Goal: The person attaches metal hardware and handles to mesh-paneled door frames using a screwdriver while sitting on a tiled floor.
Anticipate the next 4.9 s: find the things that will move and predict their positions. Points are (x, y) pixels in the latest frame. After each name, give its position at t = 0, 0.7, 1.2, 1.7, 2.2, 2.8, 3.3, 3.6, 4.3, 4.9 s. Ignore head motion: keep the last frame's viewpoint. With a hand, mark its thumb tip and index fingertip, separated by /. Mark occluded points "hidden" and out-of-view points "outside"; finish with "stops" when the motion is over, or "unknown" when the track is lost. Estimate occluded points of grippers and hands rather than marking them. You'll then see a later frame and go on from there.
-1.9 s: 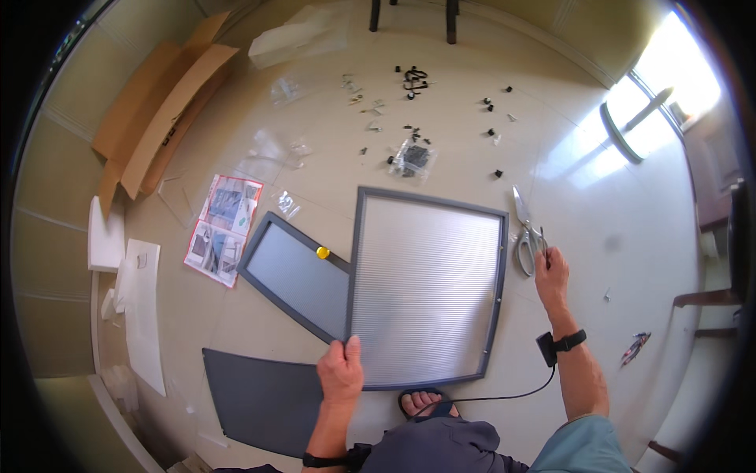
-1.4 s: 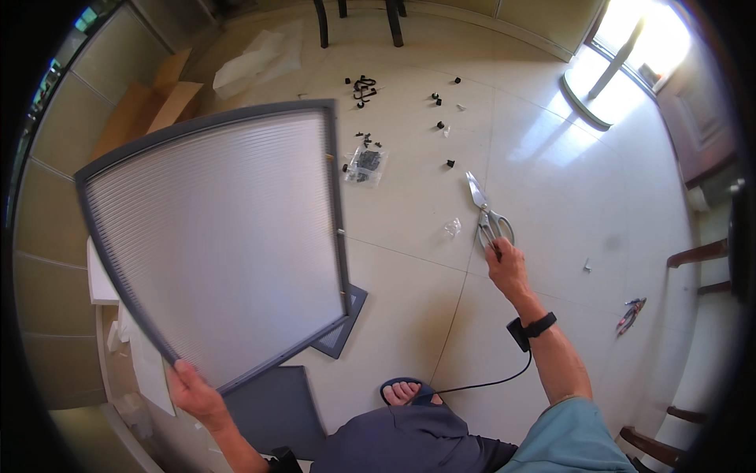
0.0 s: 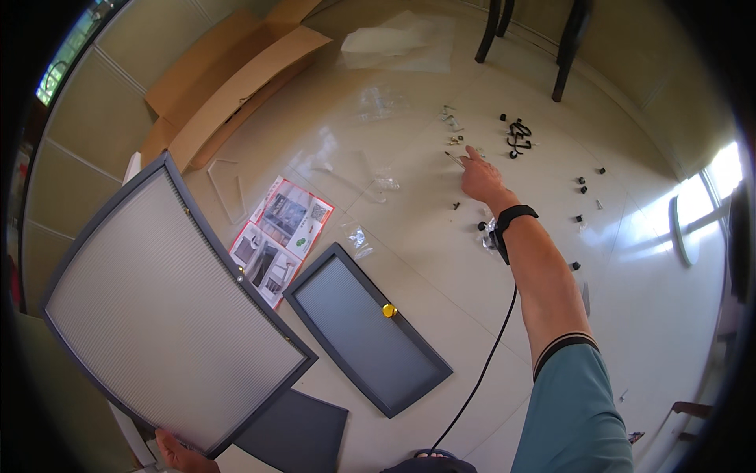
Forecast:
large gray-framed ribbed door panel: (165, 313) (174, 316) (388, 336) (478, 375) (503, 374) (505, 371) (501, 370) (503, 369) (517, 382) (523, 396)
red-handled screwdriver: (464, 164) (472, 174) (570, 345) (569, 375) (511, 393) (522, 396) (502, 399) (507, 399) (530, 386) (519, 386)
left hand: (156, 431)/(162, 422) (163, 430)/(177, 432) (308, 401)/(313, 417) (408, 409)/(404, 416) (452, 420)/(442, 419) (435, 368)/(422, 359) (438, 354)/(424, 344) (437, 356)/(429, 348) (467, 367)/(464, 360) (471, 388)/(467, 383)
right hand: (468, 175)/(463, 161) (469, 181)/(468, 182) (560, 343)/(558, 341) (561, 372)/(558, 370) (497, 397)/(496, 398) (505, 401)/(500, 403) (487, 400)/(482, 402) (490, 398)/(485, 401) (509, 385)/(503, 384) (499, 385)/(494, 386)

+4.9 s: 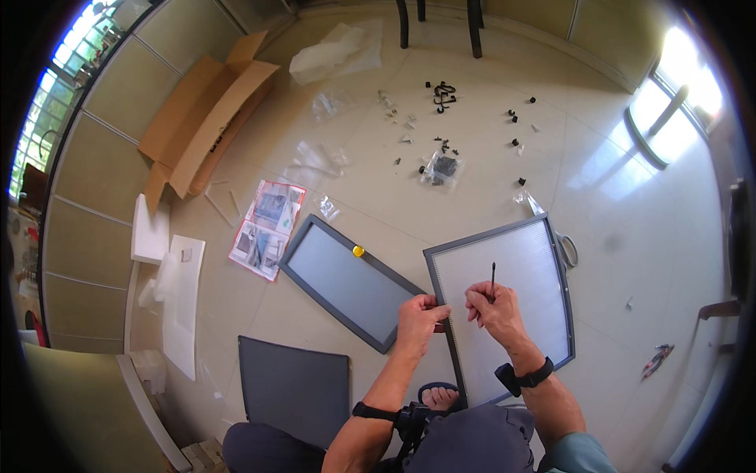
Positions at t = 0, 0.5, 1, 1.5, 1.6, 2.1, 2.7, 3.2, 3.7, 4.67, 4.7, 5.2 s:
red-handled screwdriver: (491, 292) (479, 300) (466, 310) (460, 305) (461, 304) (461, 302) (447, 304) (474, 312) (472, 307) (427, 282) (426, 282) (434, 283)
left hand: (448, 306)/(445, 303) (443, 313)/(442, 304) (445, 311)/(445, 303) (446, 316)/(446, 303) (446, 318)/(445, 302) (440, 323)/(440, 305) (430, 326)/(430, 308) (430, 323)/(430, 306) (429, 321)/(429, 304) (433, 316)/(426, 294) (434, 315)/(425, 294) (437, 309)/(431, 293)
right hand: (470, 293)/(467, 298) (460, 302)/(458, 304) (456, 307)/(457, 308) (458, 305)/(461, 307) (457, 304)/(462, 305) (457, 303)/(460, 306) (447, 307)/(450, 309) (470, 310)/(471, 314) (469, 307)/(471, 311) (433, 289)/(436, 285) (433, 289)/(435, 286) (438, 287)/(441, 284)

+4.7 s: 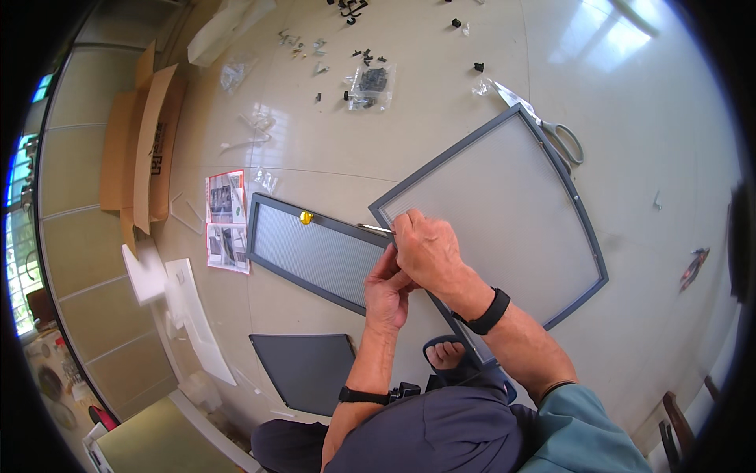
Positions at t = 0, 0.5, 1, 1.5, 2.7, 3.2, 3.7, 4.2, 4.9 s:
large gray-framed ribbed door panel: (496, 229) (497, 228) (481, 227) (456, 229) (455, 222) (454, 220) (451, 223) (452, 223) (446, 216)
red-handled screwdriver: (391, 231) (399, 230) (486, 228) (476, 253) (398, 299) (401, 301) (406, 304) (410, 292) (429, 292)
small metal screw: hidden hidden (467, 227) (451, 249) hidden hidden hidden hidden (407, 300)
left hand: (412, 266)/(399, 241) (414, 259)/(404, 239) (404, 266)/(402, 264) (381, 294)/(371, 274) (417, 313)/(412, 307) (425, 310)/(421, 306) (426, 304)/(427, 304) (428, 304)/(428, 299) (415, 303)/(418, 300)
right hand: (401, 236)/(404, 232) (406, 232)/(409, 229) (475, 226)/(481, 226) (459, 250)/(464, 246) (404, 298)/(403, 294) (406, 302)/(405, 297) (408, 303)/(405, 297) (408, 297)/(409, 290) (447, 299)/(433, 290)

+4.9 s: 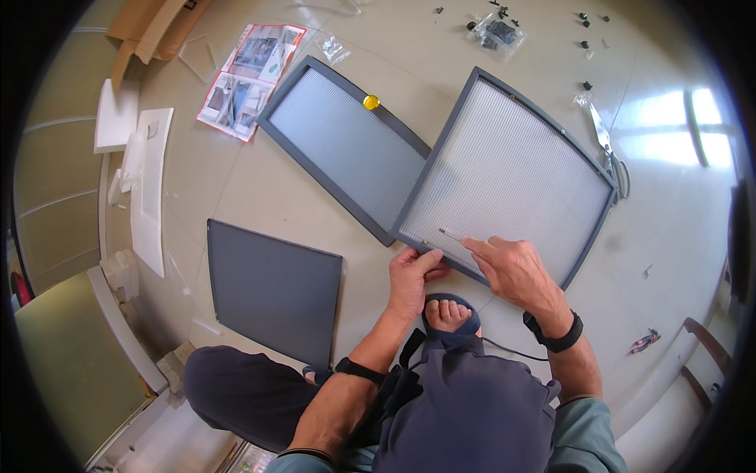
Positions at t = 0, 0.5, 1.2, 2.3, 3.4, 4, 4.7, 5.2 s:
red-handled screwdriver: (468, 242) (459, 259) (458, 252) (457, 237) (458, 233) (466, 244) (460, 239) (459, 239)
left hand: (434, 249)/(437, 247) (416, 240)/(434, 245) (410, 235)/(423, 246) (413, 236)/(423, 244) (424, 243)/(423, 244) (433, 267)/(432, 261) stops
right hand: (484, 257)/(473, 242) (469, 275)/(465, 258) (465, 263)/(460, 251) (471, 240)/(458, 235) (467, 237)/(463, 234) (479, 247)/(474, 242) (477, 234)/(490, 235) (478, 232)/(491, 235)

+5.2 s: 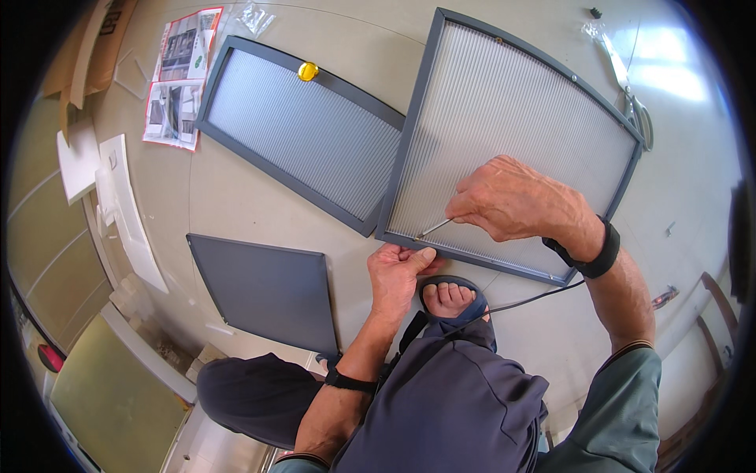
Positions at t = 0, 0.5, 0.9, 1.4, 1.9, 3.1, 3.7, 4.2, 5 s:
red-handled screwdriver: (451, 219) (445, 217) (436, 214) (429, 211) (430, 201) (438, 198) (440, 194) (437, 194) (445, 196)
left hand: (429, 248)/(427, 242) (430, 247)/(428, 241) (430, 245)/(426, 242) (408, 229)/(425, 241) (408, 228)/(426, 242) (415, 241)/(427, 242) stops
right hand: (475, 208)/(490, 211) (479, 206)/(490, 203) (455, 203)/(464, 196) (441, 194)/(444, 187) (428, 148)/(426, 152) (437, 183)/(441, 182) (431, 169)/(432, 153) (432, 178)/(438, 174) (445, 170)/(454, 187)

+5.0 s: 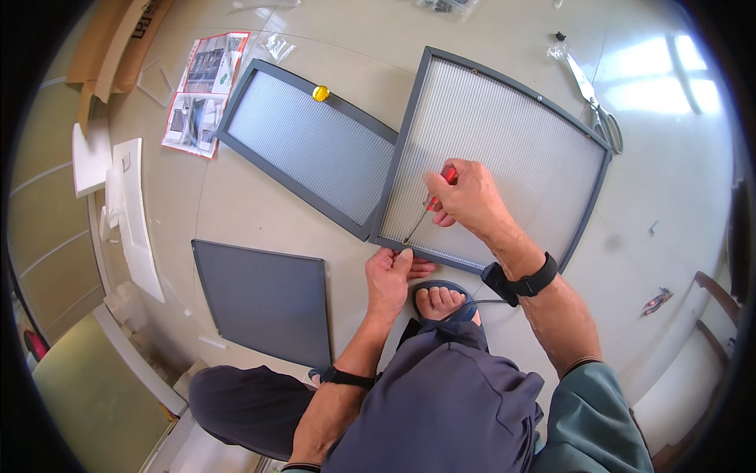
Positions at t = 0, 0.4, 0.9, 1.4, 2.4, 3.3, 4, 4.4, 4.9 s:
large gray-framed ribbed door panel: (491, 166) (487, 167) (487, 169) (483, 169) (483, 171) (491, 182) (500, 176) stops
red-handled screwdriver: (432, 201) (436, 210) (432, 217) (430, 208) (427, 216) (436, 221) (462, 212) (569, 279) (587, 250)
left hand: (409, 245)/(413, 257) (407, 246)/(415, 249) (424, 249)/(425, 250) (423, 246)/(423, 247) (424, 245)/(425, 246) (426, 248)/(427, 247) (419, 241)/(421, 245) (413, 237)/(416, 239) (414, 234)/(417, 231)
right hand: (432, 178)/(440, 194) (440, 210)/(448, 200) (450, 213)/(457, 203) (428, 216)/(432, 201) (444, 205)/(439, 204) (448, 218)/(458, 211) (465, 222)/(481, 211) (565, 277)/(566, 285) (582, 252)/(574, 264)

